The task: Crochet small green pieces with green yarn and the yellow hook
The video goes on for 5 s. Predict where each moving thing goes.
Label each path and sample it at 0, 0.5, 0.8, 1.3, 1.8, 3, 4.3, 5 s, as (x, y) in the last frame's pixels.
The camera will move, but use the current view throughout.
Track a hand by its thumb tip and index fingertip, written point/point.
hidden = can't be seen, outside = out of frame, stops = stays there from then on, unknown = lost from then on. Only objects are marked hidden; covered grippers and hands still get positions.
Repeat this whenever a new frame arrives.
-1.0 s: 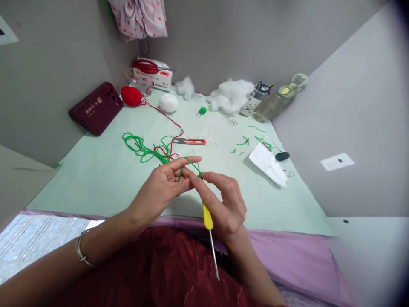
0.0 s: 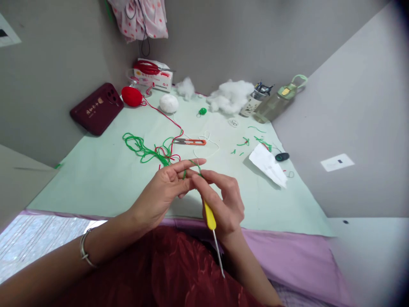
yellow crochet hook: (210, 216) (242, 181) (244, 178) (250, 189) (237, 216) (213, 224) (247, 178) (221, 210)
left hand: (205, 176)/(207, 163) (205, 180)/(207, 164) (203, 176)/(203, 162) (200, 176)/(201, 162) (198, 177)/(201, 167) (199, 176)/(199, 156) (203, 182)/(211, 166) (206, 176)/(207, 157)
right hand: (204, 188)/(195, 179) (217, 176)/(209, 173) (223, 174)/(214, 174) (225, 181)/(213, 179) (210, 194)/(199, 191) (203, 192)/(195, 185) (236, 175)/(226, 177) (215, 181)/(207, 175)

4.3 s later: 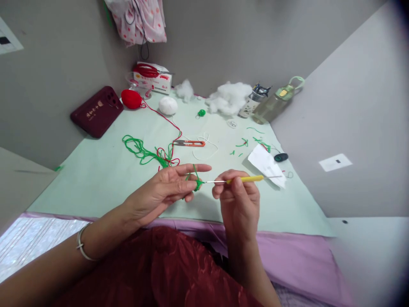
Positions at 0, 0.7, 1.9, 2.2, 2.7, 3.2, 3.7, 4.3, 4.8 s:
yellow crochet hook: (245, 179) (219, 211) (253, 202) (255, 199) (248, 209) (228, 221) (251, 189) (241, 196) (240, 193)
green crochet piece with working yarn: (198, 184) (199, 175) (199, 179) (199, 181) (197, 179) (197, 178) (196, 175) (202, 181) (201, 180)
left hand: (201, 183)/(209, 167) (204, 177)/(205, 158) (198, 180)/(203, 165) (199, 181)/(204, 166) (198, 181)/(203, 169) (197, 179)/(199, 159) (200, 174)/(201, 158) (206, 179)/(207, 167) (203, 181)/(204, 160)
right hand: (234, 176)/(224, 178) (213, 182)/(205, 176) (224, 191)/(212, 186) (229, 190)/(215, 186) (219, 193)/(208, 188) (205, 195)/(198, 185) (231, 181)/(222, 180) (213, 185)/(205, 177) (217, 183)/(209, 178)

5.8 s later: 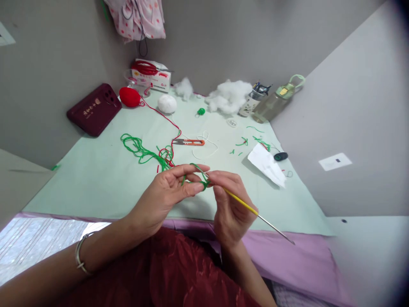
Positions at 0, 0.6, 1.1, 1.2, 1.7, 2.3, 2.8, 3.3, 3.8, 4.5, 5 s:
yellow crochet hook: (241, 202) (234, 206) (240, 210) (235, 211) (250, 186) (223, 228) (247, 192) (250, 187) (250, 181) (254, 189) (256, 188)
green crochet piece with working yarn: (204, 184) (203, 184) (200, 177) (201, 179) (201, 180) (199, 181) (201, 180) (200, 180) (201, 183) (198, 178) (197, 173)
left hand: (207, 182)/(209, 166) (206, 178)/(206, 160) (204, 174)/(203, 159) (203, 175)/(202, 157) (204, 177)/(203, 158) (202, 181)/(201, 160) (204, 179)/(204, 160) (203, 176)/(205, 163) (203, 181)/(205, 166) (202, 177)/(204, 160) (202, 174)/(206, 162)
right hand: (214, 185)/(207, 179) (210, 186)/(203, 182) (215, 186)/(209, 181) (214, 185)/(208, 180) (230, 182)/(219, 180) (204, 195)/(196, 186) (224, 183)/(213, 180) (226, 180)/(215, 178) (233, 180)/(220, 180) (228, 182)/(217, 179) (226, 180)/(216, 176)

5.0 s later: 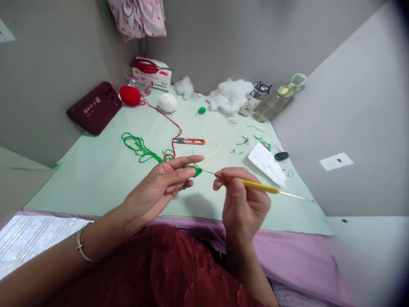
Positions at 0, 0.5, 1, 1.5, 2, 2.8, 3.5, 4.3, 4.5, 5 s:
yellow crochet hook: (256, 186) (247, 183) (245, 179) (247, 177) (236, 212) (226, 210) (248, 178) (244, 191) (212, 217) (240, 183)
green crochet piece with working yarn: (197, 171) (203, 179) (202, 183) (201, 181) (195, 180) (199, 183) (201, 181) (201, 180) (200, 175) (204, 182)
left hand: (202, 172)/(206, 160) (205, 178)/(205, 158) (206, 181)/(209, 164) (201, 179)/(204, 162) (198, 180)/(201, 163) (202, 174)/(205, 163) (201, 178)/(204, 162) stops
right hand: (226, 178)/(216, 175) (224, 178)/(214, 176) (226, 175)/(216, 176) (232, 176)/(219, 179) (206, 193)/(195, 187) (211, 185)/(202, 179) (232, 176)/(219, 177) (220, 181)/(209, 177) (206, 188)/(198, 180) (217, 178)/(209, 177)

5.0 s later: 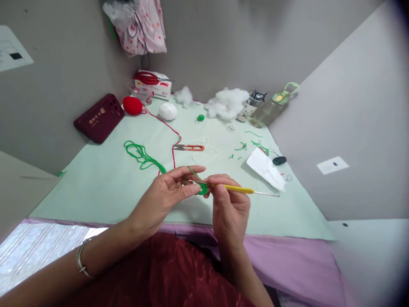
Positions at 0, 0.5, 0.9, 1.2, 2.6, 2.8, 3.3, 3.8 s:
yellow crochet hook: (236, 188) (237, 186) (229, 181) (222, 179) (219, 182) (225, 167) (184, 178) (176, 159)
green crochet piece with working yarn: (203, 188) (206, 188) (207, 189) (204, 185) (175, 179) (181, 165) (181, 150) (182, 142)
left hand: (203, 185)/(205, 171) (203, 181)/(208, 165) (206, 185)/(209, 170) (200, 180)/(205, 168) (175, 173)/(177, 141) (180, 156)/(185, 140) (186, 137)/(191, 134) (184, 135)/(184, 135)
right hand: (215, 184)/(207, 184) (222, 181)/(213, 181) (222, 178)/(212, 180) (219, 176)/(209, 177) (189, 173)/(180, 173) (193, 161)/(185, 158) (185, 160)/(172, 152) (184, 144)/(181, 133)

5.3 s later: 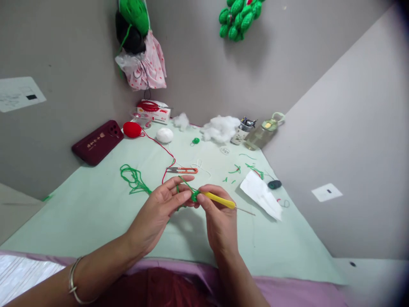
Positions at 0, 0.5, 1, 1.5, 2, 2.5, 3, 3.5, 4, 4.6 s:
yellow crochet hook: (220, 200) (228, 239) (229, 222) (239, 229) (209, 277) (222, 240) (225, 230) (238, 227) (194, 271) (198, 264)
green crochet piece with working yarn: (194, 196) (189, 209) (192, 216) (188, 217) (189, 215) (190, 218) (191, 220) (188, 219) (188, 217) (190, 212)
left hand: (196, 191)/(195, 179) (194, 206)/(189, 185) (194, 215)/(194, 190) (189, 212)/(190, 189) (192, 215)/(189, 190) (193, 215)/(194, 192) (193, 216)/(194, 198) (191, 215)/(193, 198) (190, 216)/(192, 195) (192, 212)/(195, 196)
right hand: (196, 195)/(198, 192) (206, 219)/(199, 210) (213, 214)/(204, 212) (217, 221)/(205, 219) (194, 233)/(185, 224) (196, 222)/(187, 215) (204, 216)/(195, 215) (217, 220)/(205, 220) (189, 232)/(179, 224) (193, 225)/(186, 217)

